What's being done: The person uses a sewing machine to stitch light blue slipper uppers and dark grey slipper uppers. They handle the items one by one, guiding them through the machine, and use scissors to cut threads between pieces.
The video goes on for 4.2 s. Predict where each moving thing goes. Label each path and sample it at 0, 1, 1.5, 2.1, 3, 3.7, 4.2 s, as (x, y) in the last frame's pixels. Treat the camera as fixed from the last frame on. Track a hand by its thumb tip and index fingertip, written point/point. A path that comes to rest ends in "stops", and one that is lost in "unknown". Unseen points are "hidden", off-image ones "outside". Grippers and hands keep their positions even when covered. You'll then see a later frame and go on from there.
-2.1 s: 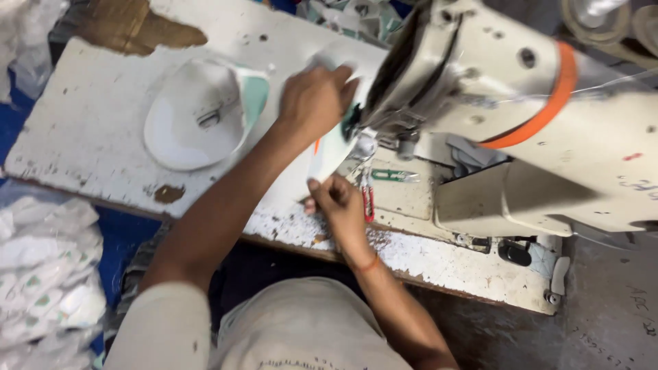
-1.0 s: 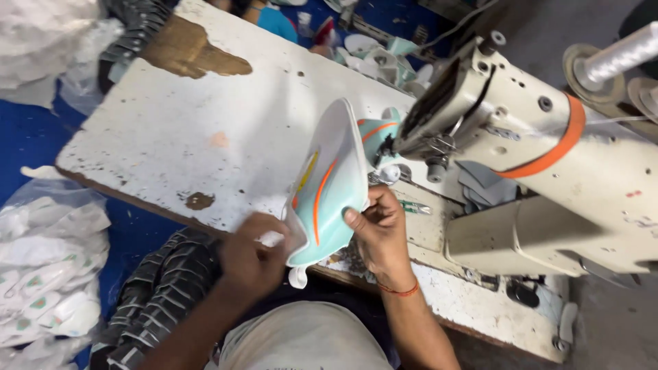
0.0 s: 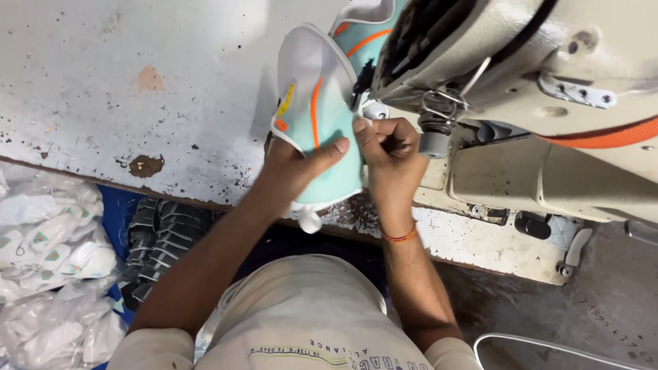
light blue slipper upper: (317, 118) (316, 83) (329, 29) (322, 61) (322, 68) (327, 63) (304, 62)
left hand: (342, 145)/(344, 122) (337, 98)/(339, 62) (344, 51)/(336, 34) (316, 67)/(303, 75) (315, 82)/(315, 35) (326, 6)/outside (248, 155)/(240, 124)
right hand: (361, 124)/(367, 131) (379, 62)/(367, 34) outside (353, 105)/(339, 98) (348, 124)/(340, 124) (331, 110)/(331, 106) (333, 105)/(339, 119)

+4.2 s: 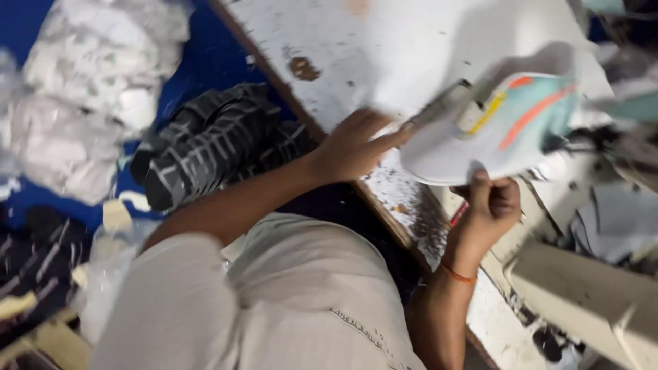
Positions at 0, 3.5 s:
light blue slipper upper: (496, 128) (438, 96)
left hand: (380, 154)/(409, 130) (229, 219)/(228, 208)
right hand: (486, 171)/(481, 183) (524, 110)/(507, 76)

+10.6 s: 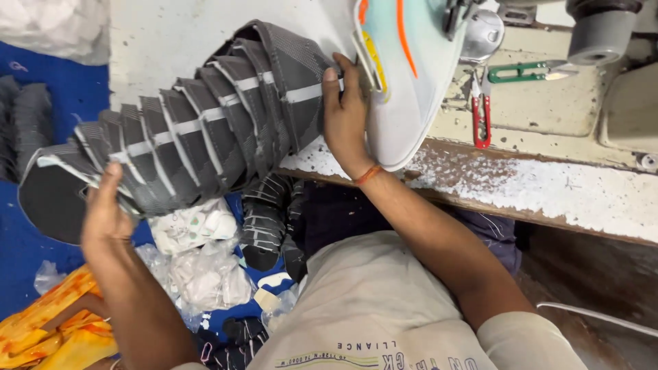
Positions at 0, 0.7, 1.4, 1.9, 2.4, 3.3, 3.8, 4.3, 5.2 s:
stack of dark grey slipper uppers: (190, 134) (171, 121) (154, 100) stops
dark grey slipper upper: hidden hidden (84, 192) (228, 130) (348, 174) (299, 240) (197, 278) (230, 193) (245, 196)
left hand: (117, 166)/(118, 157) (118, 124)/(131, 93) (115, 169)/(92, 161) (287, 239)/(276, 219) (328, 270)/(323, 248) (218, 299)/(280, 241) outside/(192, 307) (167, 258)/(207, 206) (209, 311)/(253, 281)
right hand: (325, 75)/(333, 55) (287, 205)/(285, 187) (353, 172)/(374, 123) (345, 183)/(318, 179) (388, 230)/(388, 221) outside (357, 259)/(356, 241) (339, 255)/(330, 236) (358, 230)/(364, 239)

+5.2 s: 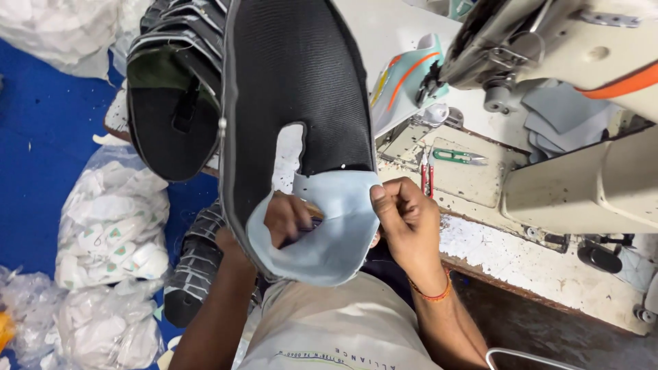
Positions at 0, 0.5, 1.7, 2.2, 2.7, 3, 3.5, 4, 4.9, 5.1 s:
dark grey slipper upper: (300, 144) (345, 166) (372, 129) (374, 102) (375, 114) (377, 117) (375, 99) (382, 98) (366, 45) (351, 52)
red thread snips: (427, 173) (427, 173) (427, 173) (427, 173) (427, 173) (427, 173) hidden hidden (460, 140) (440, 118)
left hand: (239, 234)/(284, 216) (354, 207)/(351, 200) (375, 138)/(372, 141) (381, 102)/(382, 103) (392, 131)/(383, 139) (398, 128)/(396, 129) (387, 131)/(385, 136) (383, 117)/(385, 117) (396, 75)/(392, 30) (393, 65)/(386, 64)
right hand: (375, 191)/(375, 204) (379, 204)/(379, 207) (390, 162)/(386, 171) (395, 132)/(389, 149) (421, 127)/(440, 124) (420, 124)/(439, 122) (411, 140)/(418, 141) (405, 139)/(411, 145) (448, 153)/(451, 151) (427, 126)/(443, 119)

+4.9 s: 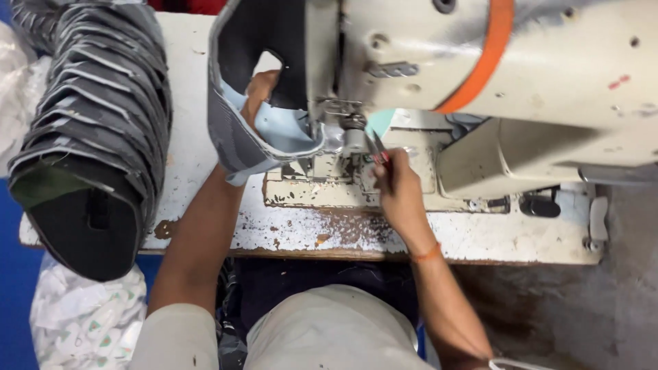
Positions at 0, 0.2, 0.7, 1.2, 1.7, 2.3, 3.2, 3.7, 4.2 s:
dark grey slipper upper: (259, 92) (251, 99) (250, 97) (258, 94) (253, 89) (253, 86) (298, 135) (334, 148) (332, 155)
red thread snips: (380, 152) (353, 139) hidden hidden hidden (393, 191) stops
left hand: (299, 111)/(279, 72) (295, 100)/(290, 99) (302, 122)/(292, 94) (300, 124)/(280, 76) (293, 114)/(287, 83) (282, 154)/(280, 142) (260, 172)/(302, 162) (316, 186)/(330, 186) (305, 181)/(310, 159)
right hand: (377, 164)/(380, 159) (348, 145)/(362, 135) (357, 136)/(367, 139) (352, 133)/(365, 138) (350, 126)/(365, 134) (399, 135)/(415, 124) (361, 177)/(362, 149) (365, 192)/(362, 197) (341, 200)/(334, 205)

